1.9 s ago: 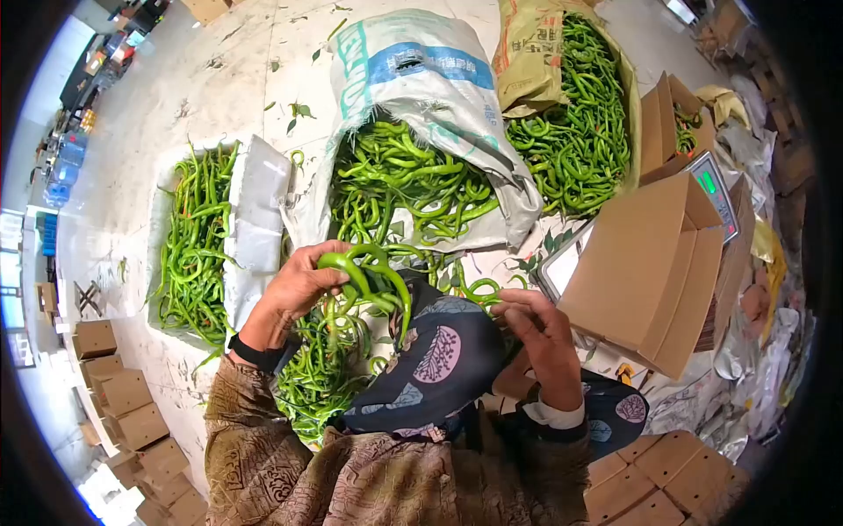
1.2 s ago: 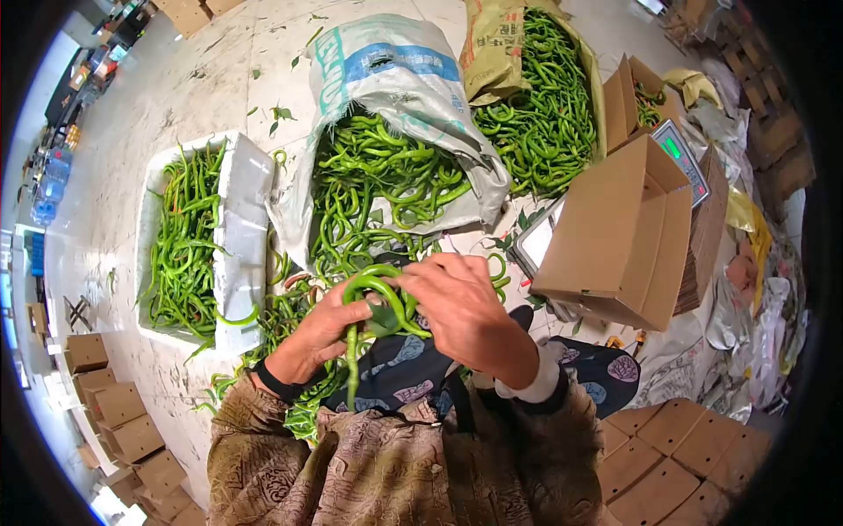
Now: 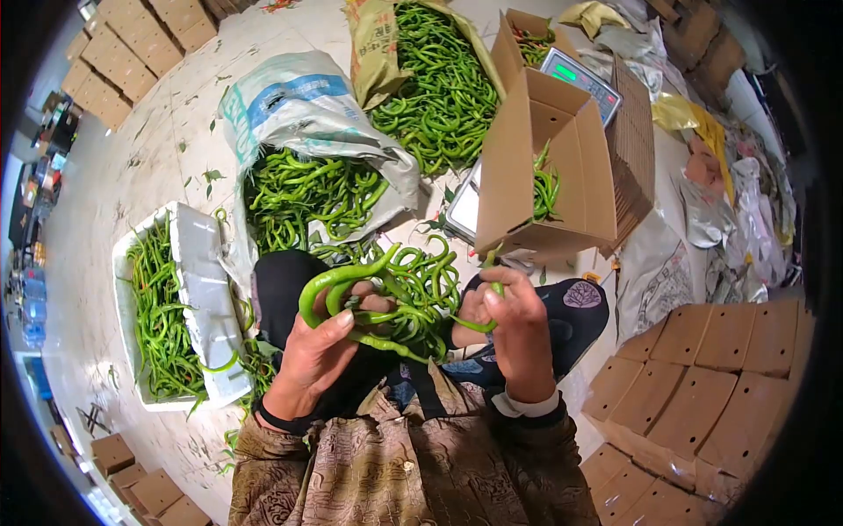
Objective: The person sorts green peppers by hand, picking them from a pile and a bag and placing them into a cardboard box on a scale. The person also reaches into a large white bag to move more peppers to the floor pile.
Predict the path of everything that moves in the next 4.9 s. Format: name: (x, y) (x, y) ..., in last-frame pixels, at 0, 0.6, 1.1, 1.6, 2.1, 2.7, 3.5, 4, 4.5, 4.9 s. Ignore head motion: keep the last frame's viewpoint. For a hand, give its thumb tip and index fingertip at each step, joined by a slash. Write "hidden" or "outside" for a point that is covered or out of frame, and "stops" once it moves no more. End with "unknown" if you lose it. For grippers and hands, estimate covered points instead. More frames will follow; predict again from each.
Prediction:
bunch of curved green peppers: (349, 296) (444, 298) (478, 283) (455, 295) (422, 314) hidden hidden hidden hidden hidden
handful of green peppers: hidden hidden hidden hidden hidden hidden hidden hidden (315, 268) (243, 299)
left hand: (349, 315)/(362, 281) (415, 325)/(421, 291) (407, 339)/(399, 326) (443, 308)/(438, 288) (414, 318)/(411, 300) (242, 252)/(246, 248) (292, 272)/(291, 269) (286, 277)/(286, 281) (313, 280)/(308, 263) (254, 305)/(254, 303)
right hand: (489, 296)/(485, 270) (460, 307)/(447, 292) (496, 286)/(478, 275) (475, 296)/(453, 284) (481, 299)/(483, 261) (432, 337)/(418, 321) (404, 311)/(392, 296) (403, 309)/(391, 295) (407, 313)/(394, 296) (412, 315)/(395, 299)

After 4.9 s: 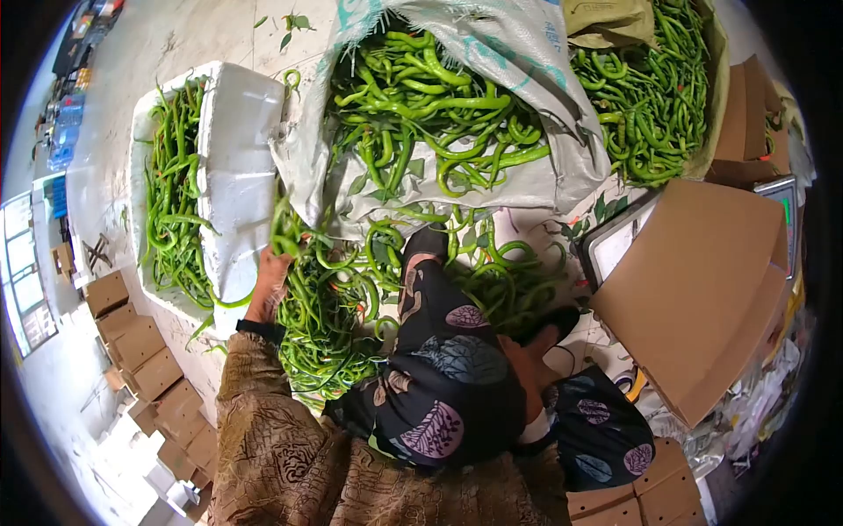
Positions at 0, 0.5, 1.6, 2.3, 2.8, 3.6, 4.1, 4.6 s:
bunch of long green peppers: hidden (354, 244) (357, 251) (252, 279) outside (501, 462) (520, 482) (495, 449)
curled green pepper: hidden hidden hidden (282, 336) outside (605, 493) hidden hidden
blemished green pepper: hidden hidden hidden (282, 232) (544, 520) (580, 429) (595, 462) (552, 419)
left hand: (299, 248)/(301, 242) (367, 260)/(363, 255) (376, 263)/(362, 247) (266, 293)/(266, 263) outside/(443, 511) (505, 476)/(523, 437) (529, 497)/(548, 461) (518, 450)/(539, 421)
right hand: (493, 359)/(486, 331) (498, 357)/(489, 333) (497, 357)/(488, 331) (504, 353)/(505, 332) outside/(475, 513) (625, 498)/(627, 486) (563, 492)/(575, 460) (552, 427)/(563, 413)

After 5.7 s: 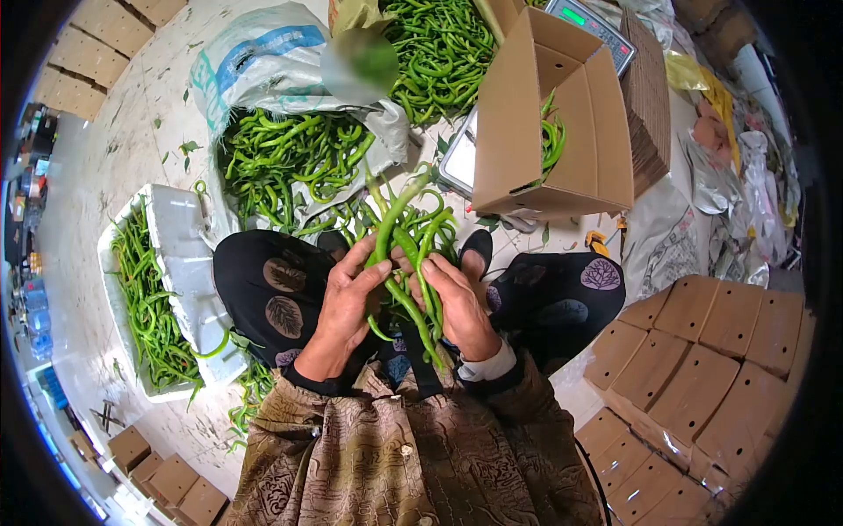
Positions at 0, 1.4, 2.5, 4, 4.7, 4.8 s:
bunch of long green peppers: (399, 256) (389, 267) (569, 175) hidden hidden hidden
small bunch of long green peppers: hidden hidden hidden (281, 140) (259, 132) (255, 126)
left hand: (389, 262)/(391, 235) (377, 277)/(388, 238) (281, 265)/(292, 234) (285, 146)/(283, 136) (250, 152)/(250, 144) (237, 139)/(239, 132)
right hand: (429, 261)/(403, 254) (435, 286)/(444, 257) (536, 230)/(538, 206) (362, 250)/(364, 243) (364, 248)/(363, 236) (362, 248)/(359, 236)

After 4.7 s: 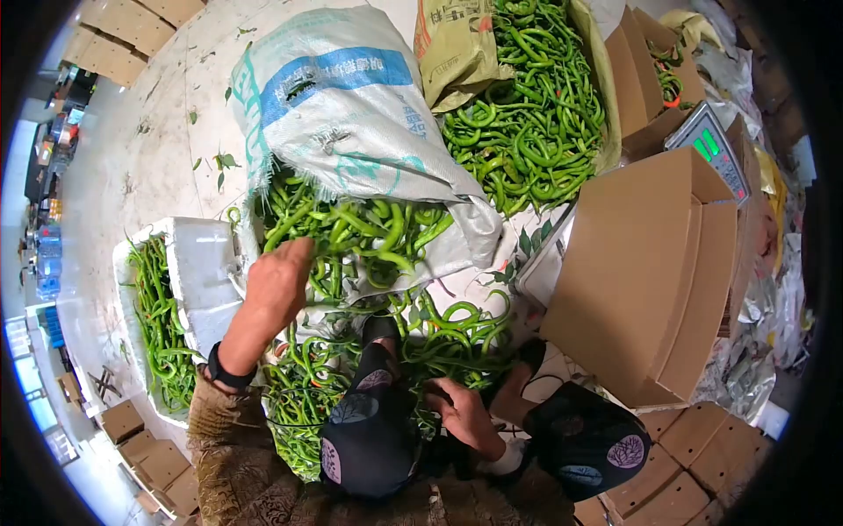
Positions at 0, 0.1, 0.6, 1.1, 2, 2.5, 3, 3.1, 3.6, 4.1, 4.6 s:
small bunch of long green peppers: (316, 237) (312, 247) (347, 398) (483, 409) (478, 363) (486, 366) (512, 394) (517, 418) (536, 476) (529, 465) (526, 473)
small bunch of green peppers: hidden hidden hidden hidden (371, 236) (377, 279) (278, 427) (306, 498) (539, 487) outside (504, 504)
left hand: (302, 264)/(303, 254) (285, 268)/(288, 248) (273, 416)/(296, 359) (340, 424)/(356, 399) (373, 254)/(372, 234) (372, 310)/(369, 282) (264, 474)/(293, 396) outside/(320, 455) (512, 513)/(531, 506) outside/(469, 517) (502, 507)/(517, 495)
right hand: (430, 397)/(431, 381) (429, 401)/(429, 385) (405, 471)/(403, 414) (517, 419)/(504, 394) (473, 378)/(475, 365) (483, 378)/(479, 365) (510, 413)/(503, 395) (522, 443)/(519, 417) (535, 509)/(540, 475) (546, 487)/(538, 464) (534, 500)/(534, 468)

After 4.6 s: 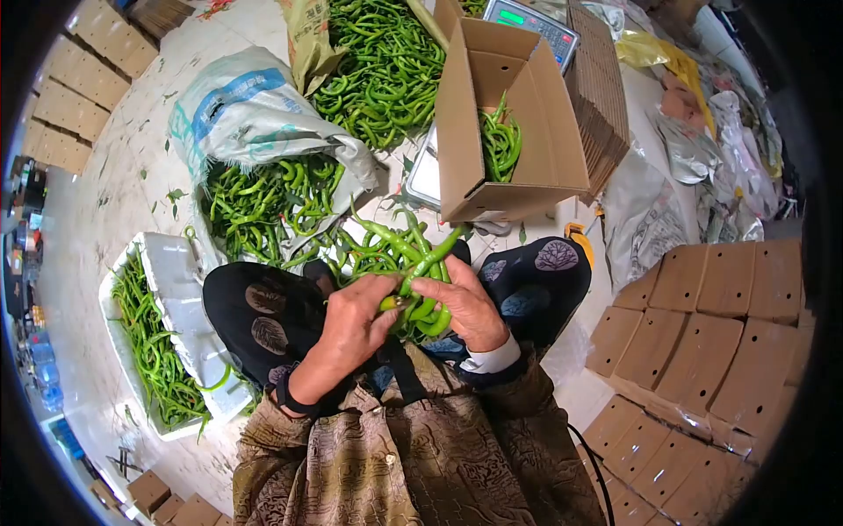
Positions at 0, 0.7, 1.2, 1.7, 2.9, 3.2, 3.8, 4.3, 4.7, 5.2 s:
small bunch of long green peppers: (419, 279) (487, 266) (499, 269) (492, 268) (487, 92) hidden hidden hidden hidden hidden
large bunch of green peppers: hidden hidden hidden hidden hidden hidden (228, 192) (236, 209) (239, 218) (225, 204)
left hand: (399, 308)/(399, 280) (330, 308)/(326, 291) (412, 316)/(428, 275) (450, 299)/(443, 251) (200, 234)/(203, 224) (256, 256)/(254, 250) (230, 204)/(231, 187) (243, 222)/(240, 196) (263, 238)/(254, 203) (220, 225)/(218, 196)
right hand: (418, 280)/(408, 254) (501, 260)/(486, 231) (547, 264)/(516, 222) (524, 280)/(515, 242) (520, 110)/(510, 110) (384, 241)/(374, 240) (357, 253)/(356, 256) (353, 251)/(353, 257) (347, 249)/(348, 255) (336, 245)/(333, 251)

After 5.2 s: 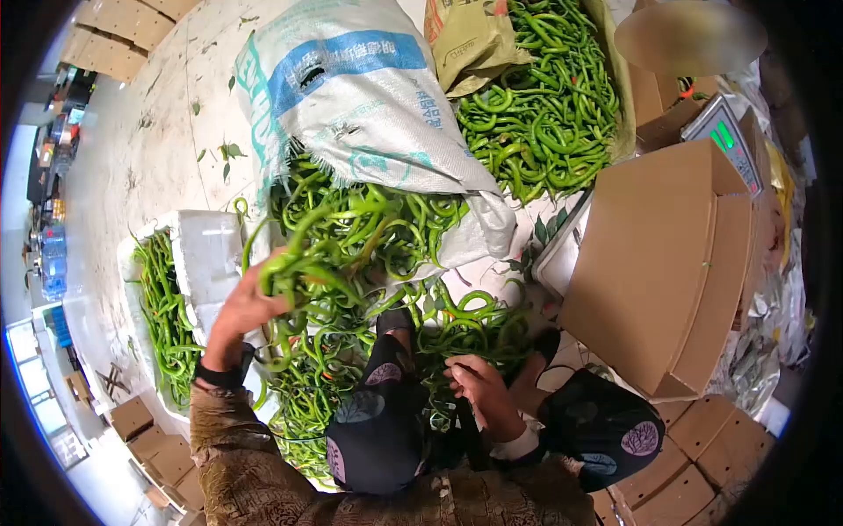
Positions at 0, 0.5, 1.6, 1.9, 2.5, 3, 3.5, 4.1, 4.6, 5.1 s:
large bunch of green peppers: (310, 263) (253, 296) (497, 474) (471, 452) (500, 446) (496, 446) (472, 454) (453, 467) (461, 448) (480, 431)
long orange-green pepper: hidden (349, 226) (619, 407) (637, 440) (712, 440) (689, 438) hidden hidden hidden hidden
hooked green pepper: hidden hidden (671, 401) (676, 453) (741, 438) (750, 427) (547, 473) (540, 448) (586, 444) (639, 437)
left hand: (299, 298)/(298, 243) (231, 297)/(238, 224) (489, 476)/(510, 421) (454, 450)/(480, 410) (473, 440)/(493, 423) (479, 435)/(501, 407) (456, 452)/(489, 405) (410, 438)/(447, 399) (462, 449)/(462, 385) (487, 451)/(485, 393)
right hand: (459, 368)/(448, 361) (482, 383)/(475, 368) (659, 418)/(644, 401) (674, 462)/(672, 441) (740, 439)/(743, 427) (732, 436)/(734, 425) (514, 519)/(535, 490) (497, 491)/(498, 463) (536, 476)/(542, 454) (594, 461)/(582, 442)

